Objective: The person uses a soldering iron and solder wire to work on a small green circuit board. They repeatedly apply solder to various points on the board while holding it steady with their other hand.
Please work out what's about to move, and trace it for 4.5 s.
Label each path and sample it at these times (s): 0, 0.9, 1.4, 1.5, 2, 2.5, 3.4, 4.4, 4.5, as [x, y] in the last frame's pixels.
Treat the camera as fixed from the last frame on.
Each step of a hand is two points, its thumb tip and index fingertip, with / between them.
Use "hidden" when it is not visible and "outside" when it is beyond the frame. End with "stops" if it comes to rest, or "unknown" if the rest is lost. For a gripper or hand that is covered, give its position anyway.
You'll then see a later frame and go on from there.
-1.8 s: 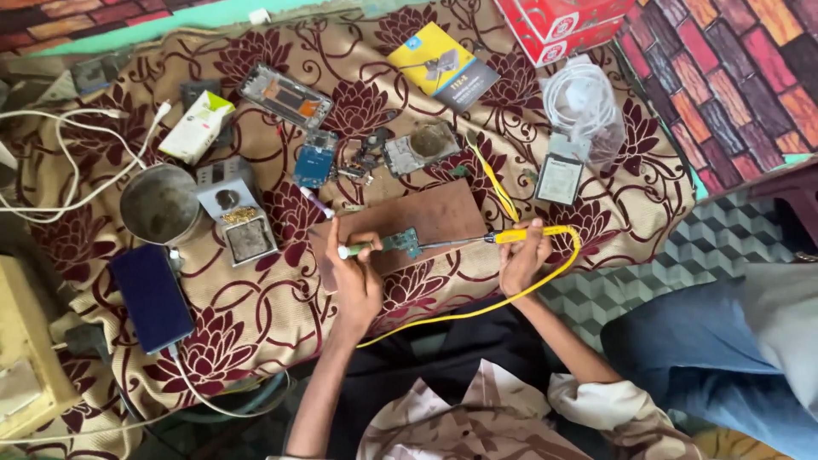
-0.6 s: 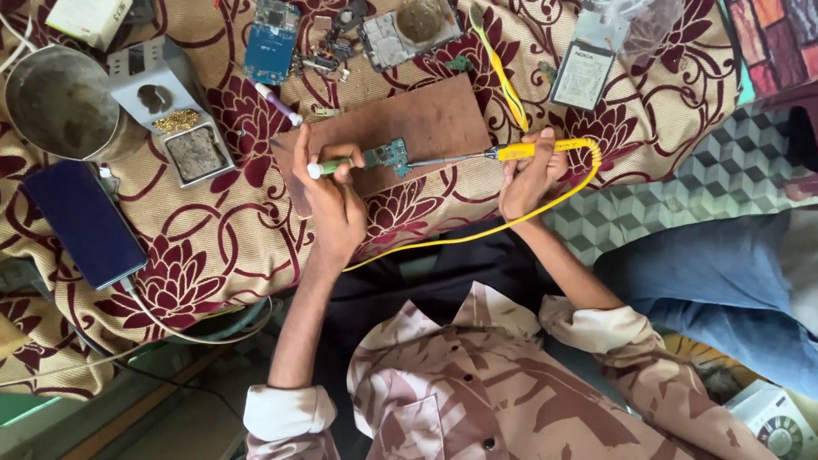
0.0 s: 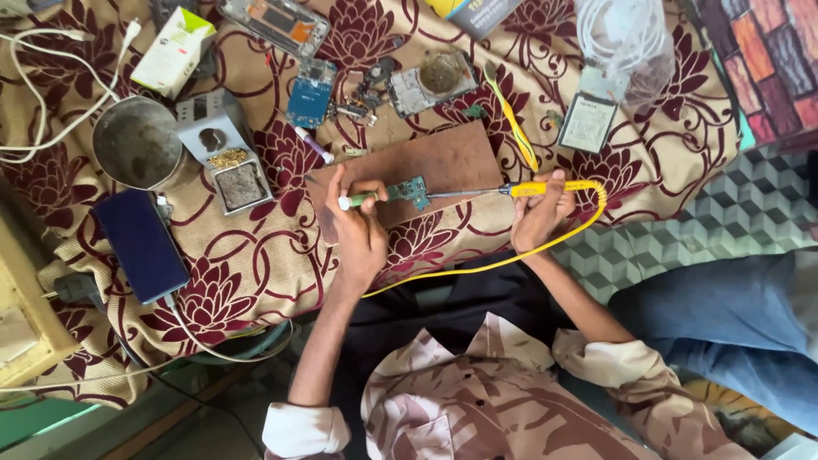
yellow soldering iron: [518, 189] [525, 183] [535, 172] [544, 161] [524, 70] [500, 33] [551, 50] [561, 176] [553, 173]
green and white screwdriver: [359, 199] [372, 189] [375, 189] [379, 187] [388, 186] [389, 182] [388, 184] [389, 194] [392, 195]
left hand: [365, 192]/[343, 161] [378, 188]/[357, 156] [381, 192]/[361, 157] [385, 193]/[364, 158] [399, 183]/[370, 153] [395, 181]/[373, 151] [398, 183]/[374, 152] [398, 196]/[368, 162] [399, 196]/[368, 162]
right hand: [564, 169]/[541, 178] [568, 167]/[545, 177] [579, 163]/[556, 170] [591, 155]/[568, 159] [553, 54]/[540, 63] [513, 13]/[513, 32] [585, 58]/[572, 47] [621, 158]/[586, 167] [607, 151]/[574, 162]

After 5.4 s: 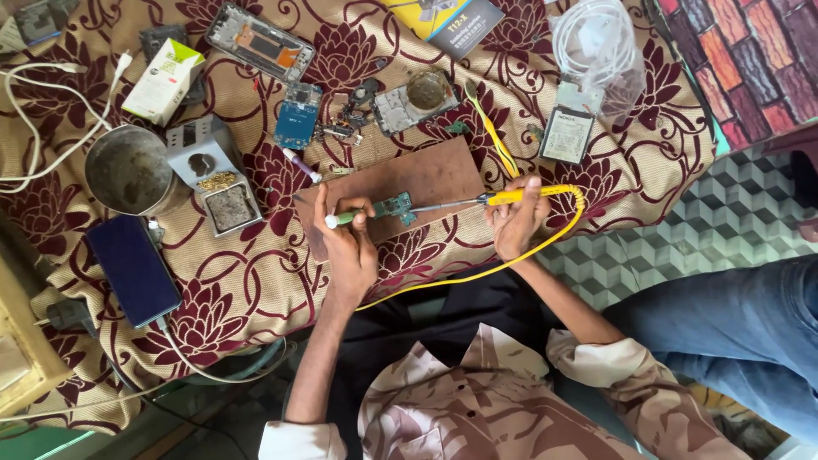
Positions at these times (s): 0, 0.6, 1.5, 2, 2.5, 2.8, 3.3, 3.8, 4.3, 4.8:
yellow soldering iron: [495, 198] [497, 201] [494, 208] [476, 212] [473, 206] [499, 100] [472, 75] [479, 73] [509, 102] [496, 183]
left hand: [357, 214]/[324, 185] [360, 213]/[328, 187] [361, 212]/[331, 180] [361, 211]/[330, 182] [360, 212]/[332, 185] [361, 212]/[340, 190] [362, 211]/[342, 191] [360, 209]/[340, 188] [359, 209]/[338, 185] [355, 220]/[330, 186]
right hand: [537, 184]/[514, 190] [537, 186]/[514, 195] [532, 188]/[512, 202] [502, 195]/[496, 207] [473, 195]/[484, 203] [510, 99]/[509, 102] [471, 61]/[477, 79] [465, 55]/[475, 80] [525, 104]/[518, 97] [524, 166]/[506, 175]

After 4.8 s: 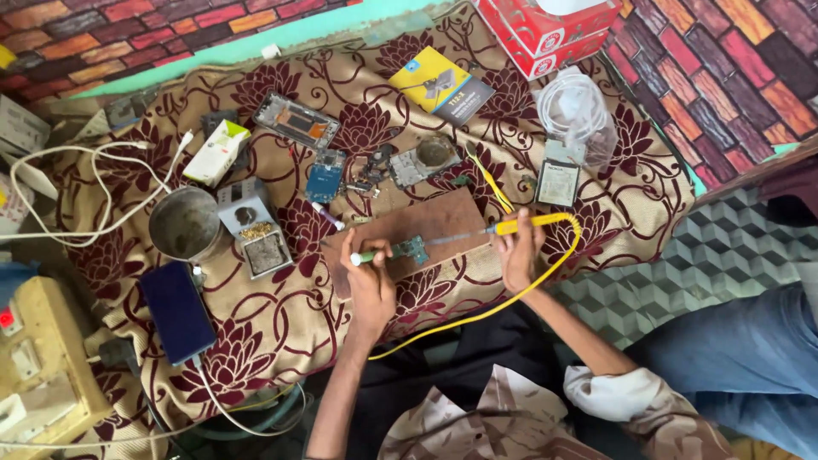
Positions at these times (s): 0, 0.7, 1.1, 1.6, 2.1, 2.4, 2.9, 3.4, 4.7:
yellow soldering iron: [502, 227] [494, 245] [499, 243] [495, 246] [483, 250] [463, 238] [446, 229] [456, 234] [460, 242]
left hand: [375, 263]/[354, 231] [373, 257]/[343, 231] [375, 251]/[333, 229] [376, 252]/[334, 231] [380, 250]/[336, 229] stops
right hand: [527, 212]/[511, 220] [513, 235]/[500, 240] [520, 231]/[506, 238] [513, 234]/[502, 242] [495, 237]/[493, 248] [452, 232]/[470, 244] [427, 223]/[429, 228] [435, 224]/[449, 241] [444, 240]/[463, 245]

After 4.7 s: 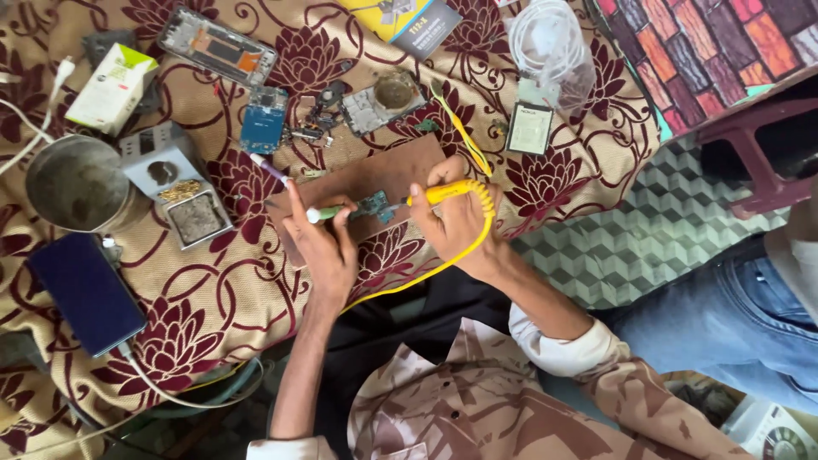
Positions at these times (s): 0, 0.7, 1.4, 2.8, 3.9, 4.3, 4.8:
yellow soldering iron: [431, 195] [434, 197] [463, 92] [490, 150] [474, 195] [473, 183] [460, 199]
right hand: [413, 194]/[434, 199] [415, 194]/[431, 202] [468, 84]/[473, 90] [513, 160]/[502, 151] [498, 181]/[479, 191] [493, 175]/[484, 173] [484, 194]/[476, 190]

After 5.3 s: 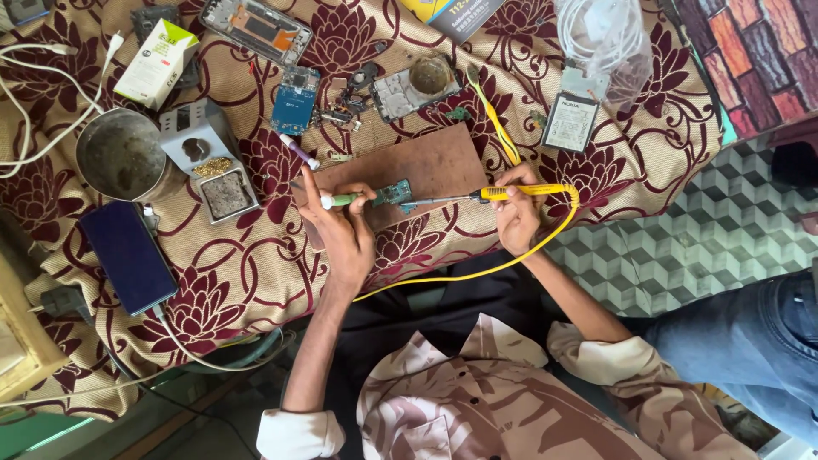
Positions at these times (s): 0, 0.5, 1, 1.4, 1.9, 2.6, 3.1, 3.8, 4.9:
green and white screwdriver: [343, 199] [343, 198] [343, 198] [342, 197] [342, 197] [343, 194] [343, 195] [338, 210] [314, 197]
left hand: [354, 196]/[308, 168] [356, 196]/[308, 167] [356, 195]/[308, 168] [354, 196]/[306, 171] [355, 194]/[306, 167] [354, 194]/[313, 163] [354, 196]/[309, 167] [335, 211]/[351, 191] [139, 211]/[44, 236]
right hand: [513, 190]/[505, 187] [514, 186]/[505, 186] [509, 186]/[500, 185] [505, 186]/[496, 186] [509, 178]/[500, 176] [514, 173]/[504, 178] [517, 177]/[508, 180] [515, 180]/[509, 185] [521, 169]/[512, 171]

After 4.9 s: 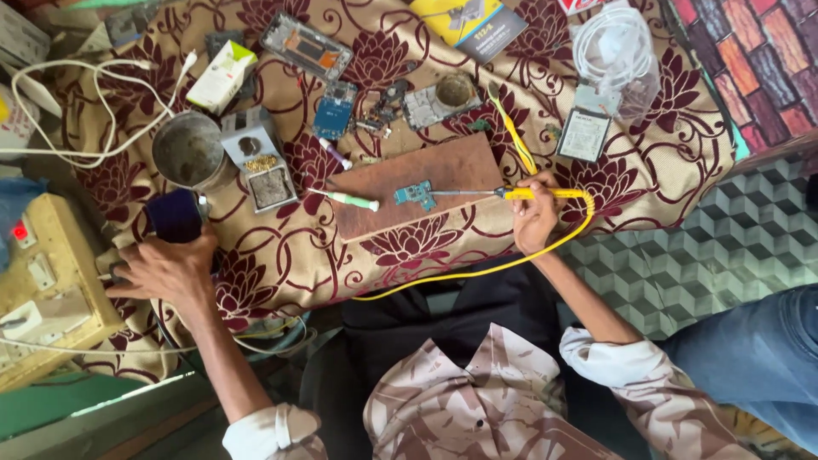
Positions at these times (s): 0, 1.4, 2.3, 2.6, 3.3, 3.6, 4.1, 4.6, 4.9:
yellow soldering iron: [513, 193] [516, 190] [537, 169] [528, 174] [529, 180] [530, 180] [495, 197] [462, 224] [496, 237]
left hand: [198, 201]/[121, 216] [227, 194]/[115, 229] [318, 200]/[282, 198] [198, 194]/[112, 221] [203, 199]/[135, 218] [202, 199]/[131, 219] [212, 203]/[140, 225] [215, 198]/[104, 201] [217, 197]/[117, 210]
right hand: [539, 180]/[530, 181] [545, 172]/[533, 177] [573, 166]/[558, 164] [559, 170]/[545, 171] [558, 176]/[542, 175] [561, 173]/[543, 175] [523, 190]/[501, 202] [492, 215]/[475, 227] [530, 228]/[522, 261]

